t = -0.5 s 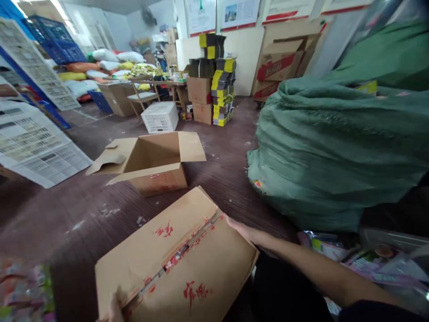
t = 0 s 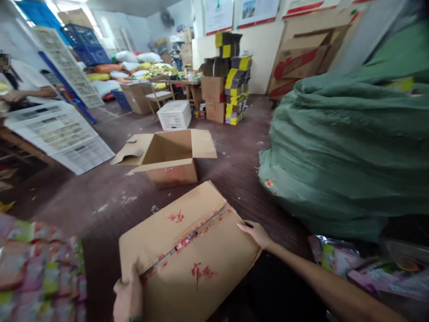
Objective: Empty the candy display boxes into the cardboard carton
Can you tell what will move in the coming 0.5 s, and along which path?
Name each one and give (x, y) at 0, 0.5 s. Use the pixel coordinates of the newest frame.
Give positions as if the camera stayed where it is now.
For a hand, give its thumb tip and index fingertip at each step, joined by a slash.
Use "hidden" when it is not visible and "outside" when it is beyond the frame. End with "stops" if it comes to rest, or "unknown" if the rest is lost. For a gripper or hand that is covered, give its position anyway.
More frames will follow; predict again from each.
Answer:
cardboard carton with red characters and taped flaps: (188, 250) (178, 251)
left hand: (134, 265)/(121, 286) (118, 261)/(97, 275)
right hand: (239, 225)/(237, 225) (223, 216)/(222, 216)

